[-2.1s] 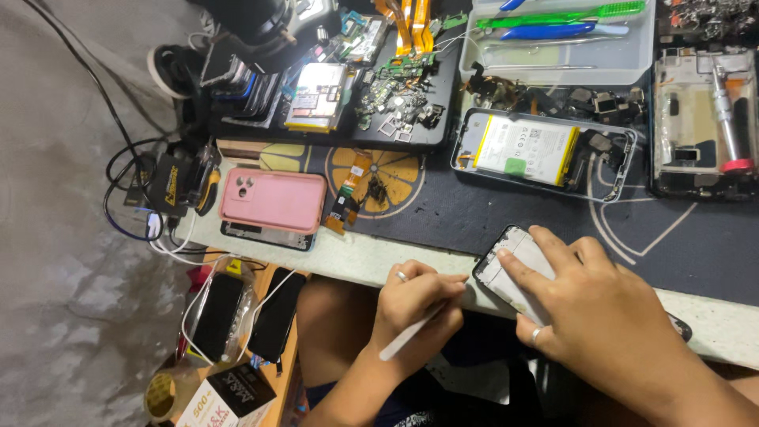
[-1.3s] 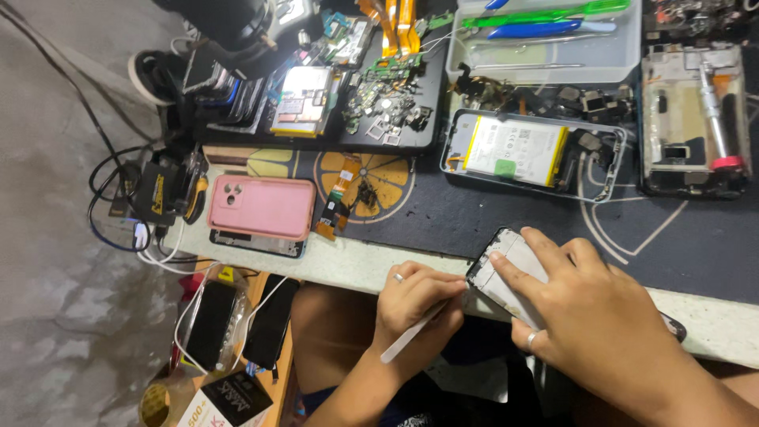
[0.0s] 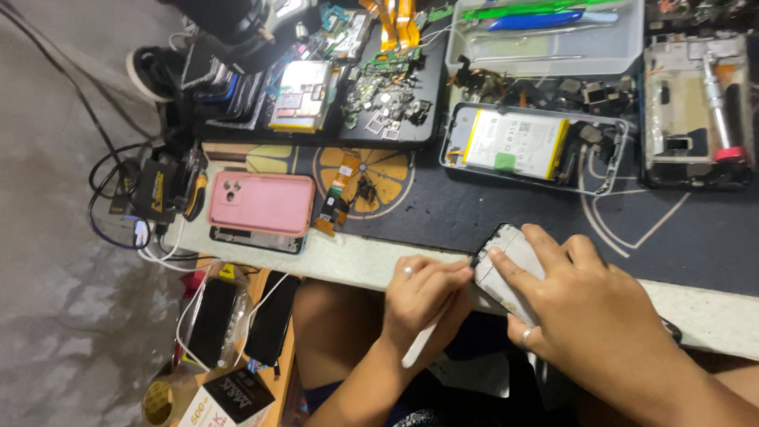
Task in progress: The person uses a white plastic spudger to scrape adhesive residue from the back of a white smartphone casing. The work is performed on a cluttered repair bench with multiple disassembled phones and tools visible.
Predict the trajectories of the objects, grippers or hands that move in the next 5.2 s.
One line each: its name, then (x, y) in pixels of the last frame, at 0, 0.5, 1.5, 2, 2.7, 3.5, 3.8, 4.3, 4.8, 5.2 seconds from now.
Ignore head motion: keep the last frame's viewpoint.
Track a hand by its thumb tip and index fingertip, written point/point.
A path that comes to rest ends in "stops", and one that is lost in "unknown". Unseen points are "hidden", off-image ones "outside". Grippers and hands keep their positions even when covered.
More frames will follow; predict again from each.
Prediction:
flat white spudger: (434, 323) (425, 331) (417, 293) (414, 304) (420, 294) (443, 300) (459, 280) (467, 273) (463, 283) (465, 274)
left hand: (463, 285)/(463, 275) (461, 291)/(461, 279) (453, 278)/(457, 264) (448, 291)/(447, 281) (458, 283)/(459, 269) (474, 270)/(474, 265) (489, 253)/(488, 246) (498, 247)/(495, 239) stops
right hand: (515, 327)/(490, 251) (516, 330)/(488, 256) (518, 325)/(489, 254) (517, 323)/(493, 253) (528, 314)/(498, 279) (528, 335)/(496, 276) (524, 327)/(504, 283) (524, 323)/(509, 285) stops

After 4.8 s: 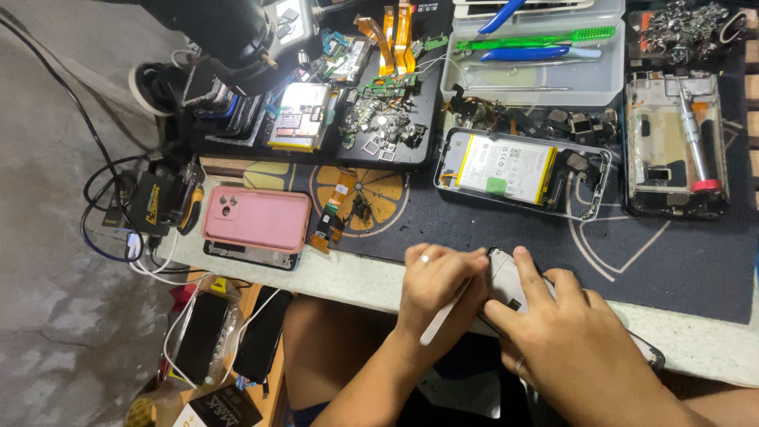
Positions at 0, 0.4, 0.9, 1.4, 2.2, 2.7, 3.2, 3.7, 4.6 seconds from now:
flat white spudger: (452, 302) (455, 294) (413, 312) (421, 315) (419, 319) (457, 308) (435, 301) (437, 304) (440, 316)
left hand: (483, 269)/(480, 266) (482, 269)/(484, 263) (450, 291)/(451, 281) (451, 293)/(450, 285) (453, 295)/(452, 288) (479, 282)/(479, 266) (470, 275)/(467, 271) (469, 278)/(467, 273) (477, 280)/(473, 271)
right hand: (510, 346)/(497, 304) (509, 341)/(498, 304) (507, 342)/(488, 293) (507, 336)/(489, 290) (508, 343)/(487, 293) (510, 342)/(499, 303) (510, 347)/(496, 300) (511, 347)/(492, 293) (512, 348)/(497, 299)

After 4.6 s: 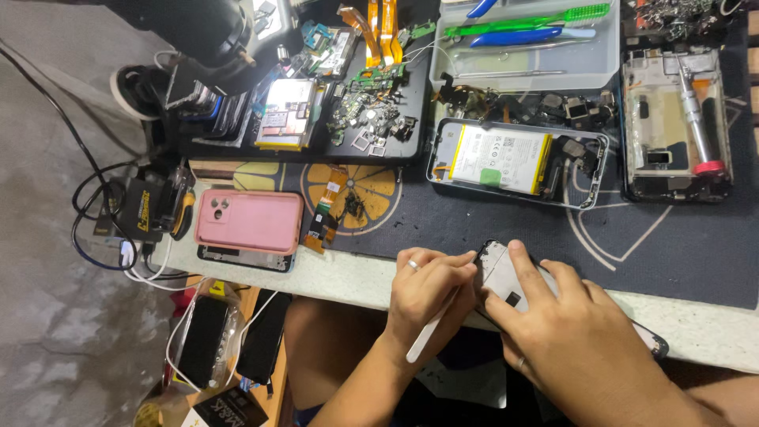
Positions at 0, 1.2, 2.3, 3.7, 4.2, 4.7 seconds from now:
flat white spudger: (439, 314) (443, 298) (449, 296) (457, 282) (468, 277) (450, 279)
left hand: (476, 276)/(471, 267) (476, 267)/(475, 259) (484, 267)/(481, 262) (463, 270)/(457, 273) (473, 279)/(471, 268) (463, 286)/(458, 279)

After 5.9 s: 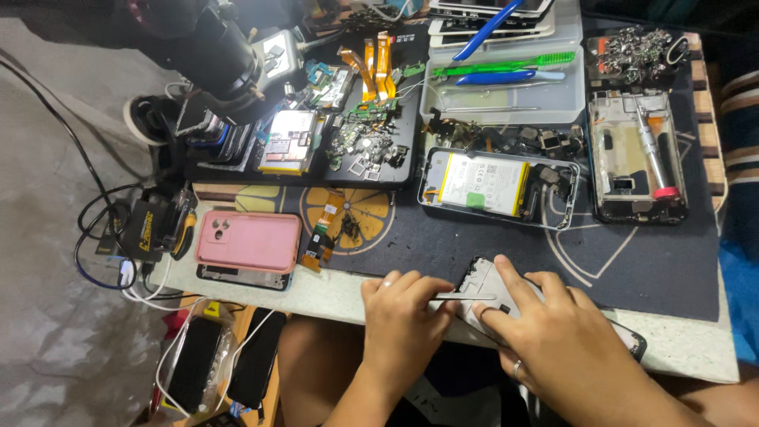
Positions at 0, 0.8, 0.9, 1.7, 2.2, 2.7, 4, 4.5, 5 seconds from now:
flat white spudger: (444, 297) (451, 297) (452, 295) (458, 288) (423, 306) (449, 292) (460, 295) (455, 283) (461, 287)
left hand: (456, 301)/(450, 292) (454, 304)/(452, 295) (455, 299)/(453, 294) (460, 292)/(457, 286) (438, 308)/(428, 307) (458, 292)/(453, 288) (464, 289)/(448, 294) (461, 293)/(448, 289) (465, 297)/(450, 295)

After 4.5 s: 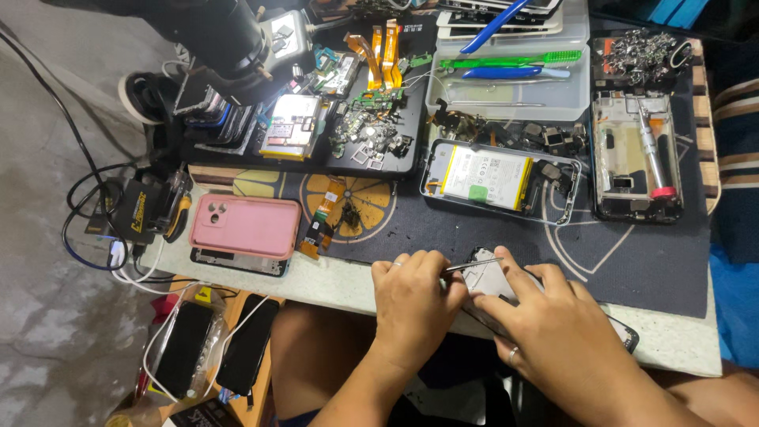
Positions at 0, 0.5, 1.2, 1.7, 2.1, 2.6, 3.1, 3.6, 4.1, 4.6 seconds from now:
flat white spudger: (453, 268) (459, 272) (453, 279) (416, 286) (443, 266) (473, 259) (474, 244) (424, 237) (441, 256) (456, 269)
left hand: (459, 278)/(446, 274) (462, 283)/(448, 280) (458, 285)/(443, 285) (433, 289)/(422, 294) (461, 270)/(444, 268) (470, 258)/(467, 248) (468, 248)/(457, 248) (428, 238)/(417, 241) (457, 263)/(441, 255) (460, 274)/(461, 255)

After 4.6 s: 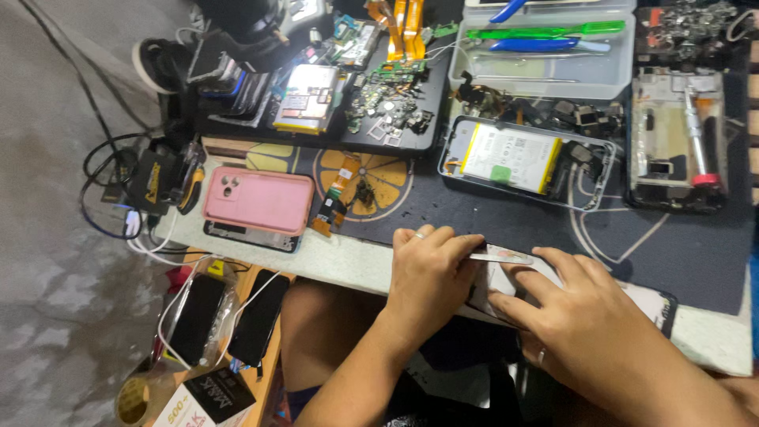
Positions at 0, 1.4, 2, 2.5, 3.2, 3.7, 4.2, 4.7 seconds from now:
flat white spudger: (474, 256) (439, 225) (471, 252) (452, 263) (424, 281) (430, 301) (430, 308) (441, 320)
left hand: (479, 261)/(481, 242) (433, 228)/(429, 227) (478, 256)/(475, 245) (439, 225)/(443, 224) (454, 274)/(453, 265) (461, 281)/(460, 270) (459, 291)/(455, 278) (468, 292)/(465, 280)

